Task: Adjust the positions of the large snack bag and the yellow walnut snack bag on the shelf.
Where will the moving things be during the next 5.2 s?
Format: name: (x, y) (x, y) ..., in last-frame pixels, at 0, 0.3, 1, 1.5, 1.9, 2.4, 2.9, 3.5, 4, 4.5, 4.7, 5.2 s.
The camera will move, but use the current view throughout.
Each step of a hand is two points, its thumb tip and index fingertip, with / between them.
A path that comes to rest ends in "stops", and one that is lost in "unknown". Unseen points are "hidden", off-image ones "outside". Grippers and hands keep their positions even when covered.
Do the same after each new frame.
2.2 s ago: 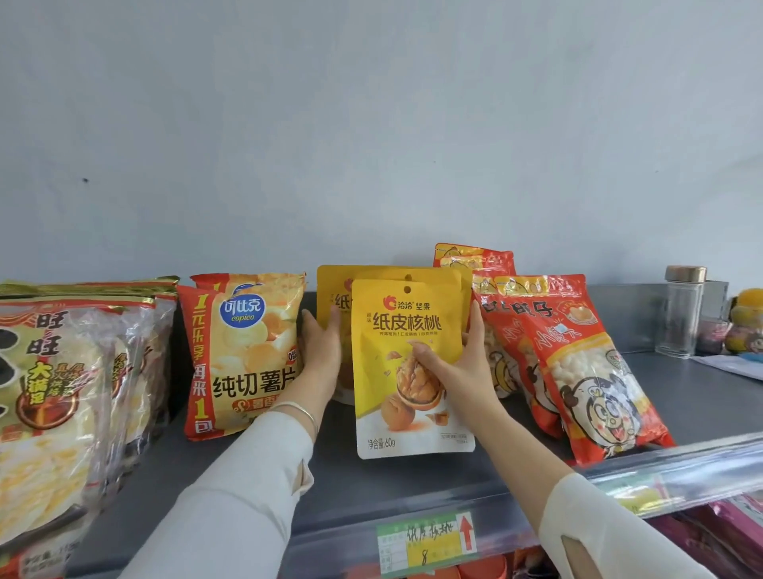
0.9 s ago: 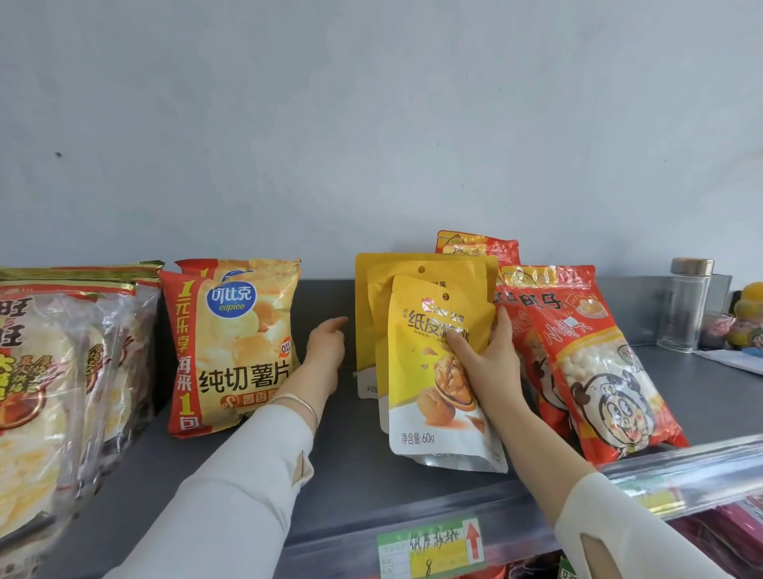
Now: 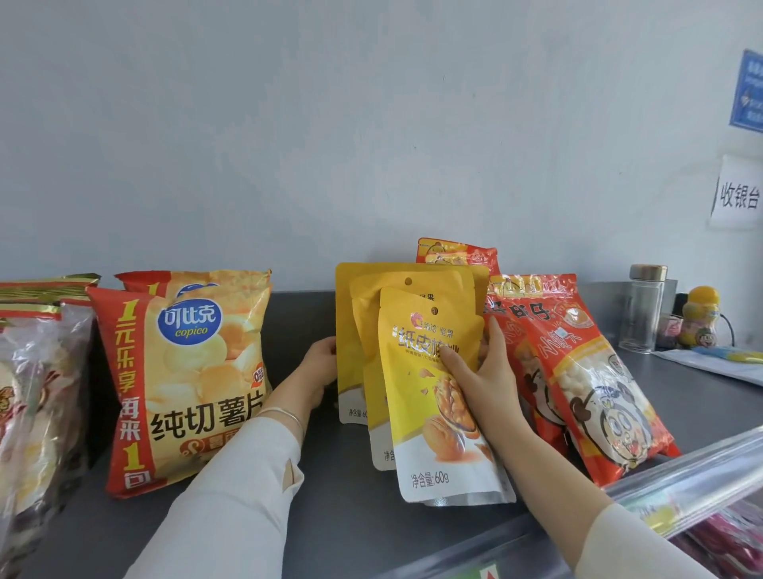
bunch of yellow walnut bags: (439, 392) (435, 392) (420, 383) (399, 391) (422, 395) (422, 395) (422, 395) (422, 395) (422, 395) (422, 395) (411, 398) (410, 396)
yellow and red potato chip bag: hidden hidden (313, 273) (346, 332) (366, 375) (308, 373) (157, 450) (171, 445) (159, 457) (141, 465) stops
left hand: (359, 349)/(359, 347) (341, 349)/(341, 354) (299, 284)/(287, 297) (304, 338)/(302, 367) (359, 384)/(335, 375) (241, 376)/(209, 334) (98, 435)/(40, 387) (131, 435)/(34, 374) (66, 445)/outside (308, 418)/(308, 368) (398, 397)/(358, 344) (377, 375)/(359, 388)
right hand: (438, 345)/(486, 311) (443, 346)/(488, 313) (446, 345)/(491, 315) (442, 341)/(467, 305) (354, 379)/(338, 335) (313, 355)/(351, 306) (242, 391)/(272, 360) (182, 462)/(235, 391) (207, 453)/(227, 427) (354, 387)/(351, 351) (442, 360)/(456, 325) (459, 362)/(463, 368)

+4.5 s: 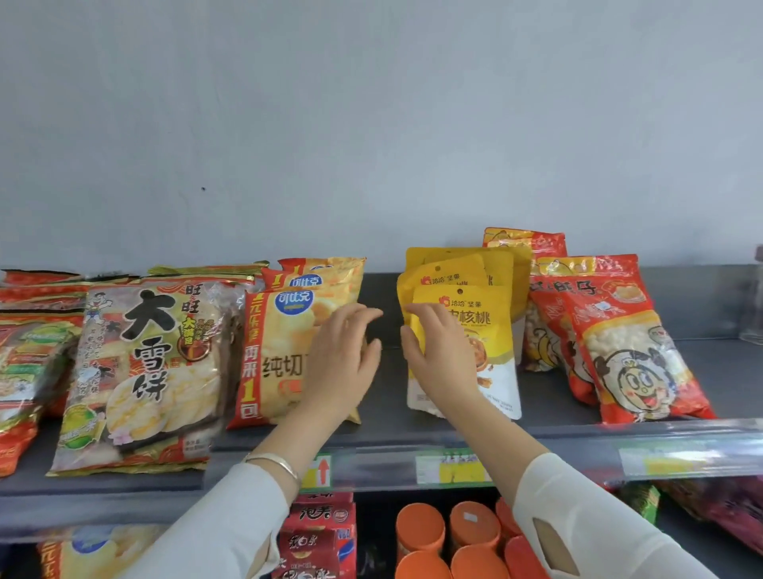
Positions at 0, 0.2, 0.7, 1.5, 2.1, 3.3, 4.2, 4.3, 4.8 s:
bunch of yellow walnut bags: (465, 344) (454, 345) (453, 348) (441, 335) (442, 338) (455, 351) stops
yellow walnut bag: hidden hidden (521, 289) (521, 289) (519, 297) (440, 259) (469, 257) stops
left hand: (375, 339)/(377, 311) (439, 339)/(415, 303) (430, 327)/(420, 338) (414, 312)/(406, 304) (378, 247)/(400, 253) (423, 271)/(420, 267) (407, 242)/(415, 245) (408, 245)/(414, 247) (402, 256)/(405, 258)
right hand: (404, 325)/(406, 305) (475, 317)/(491, 293) (496, 323)/(505, 331) (486, 318)/(504, 293) (534, 258)/(515, 262) (447, 251)/(439, 251) (473, 252)/(469, 250) (481, 252)/(474, 250) (448, 245)/(444, 244)

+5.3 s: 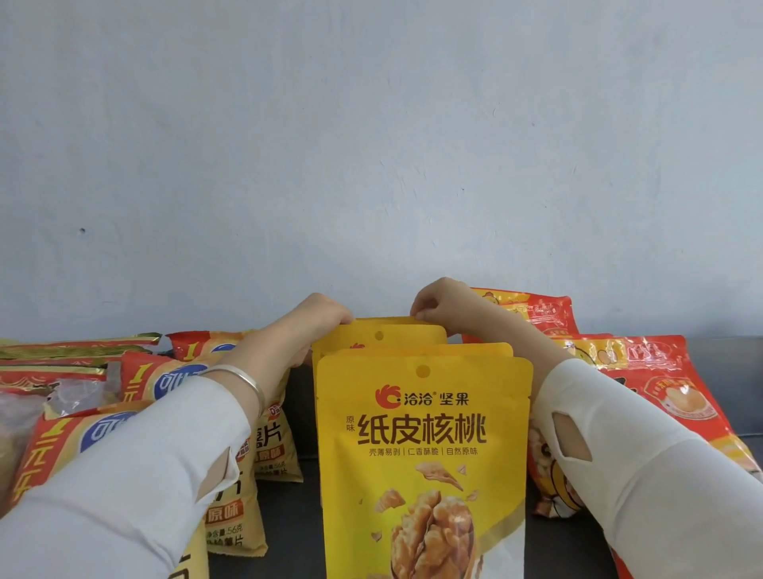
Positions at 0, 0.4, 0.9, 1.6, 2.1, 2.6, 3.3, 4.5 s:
bunch of yellow walnut bags: (424, 484) (424, 484) (411, 480) (410, 482) (408, 478) (411, 492) (419, 499) (405, 509)
yellow walnut bag: (399, 325) (493, 406) stops
bunch of red Wangzai snack bags: (656, 412) (656, 412) (656, 412) (656, 412) (656, 412) (656, 412) (656, 412) (640, 472)
left hand: (351, 328)/(350, 329) (346, 299)/(353, 295) (354, 358)/(338, 359) (328, 386)/(345, 380) (316, 420)/(358, 415) (311, 463)/(366, 471) (337, 523)/(308, 485) (663, 562)/(583, 458)
right hand: (419, 311)/(410, 315) (439, 289)/(424, 290) (466, 379)/(468, 387) (467, 426)/(456, 429) (515, 393)/(472, 408) (529, 452)/(467, 447) (540, 481)/(499, 465) (741, 484)/(756, 429)

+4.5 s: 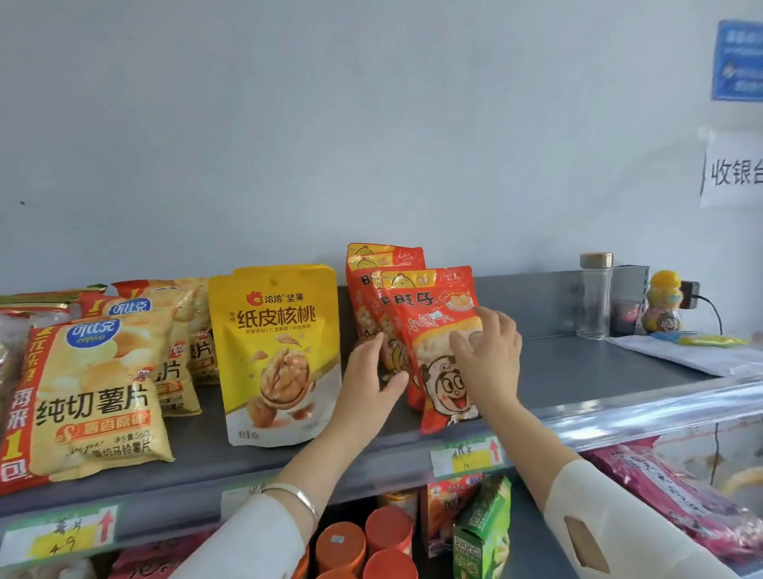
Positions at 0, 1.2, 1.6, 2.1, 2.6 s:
bunch of red Wangzai snack bags: (444, 349) (408, 350) (400, 350) (409, 341) (407, 339)
left hand: (404, 365)/(380, 326) (401, 301)/(409, 328) (378, 301)/(387, 315) (408, 323)/(381, 295) (418, 344)/(397, 302)
right hand: (457, 331)/(473, 306) (431, 314)/(424, 314) (423, 314)/(417, 312) (428, 347)/(422, 323) (427, 337)/(440, 299)

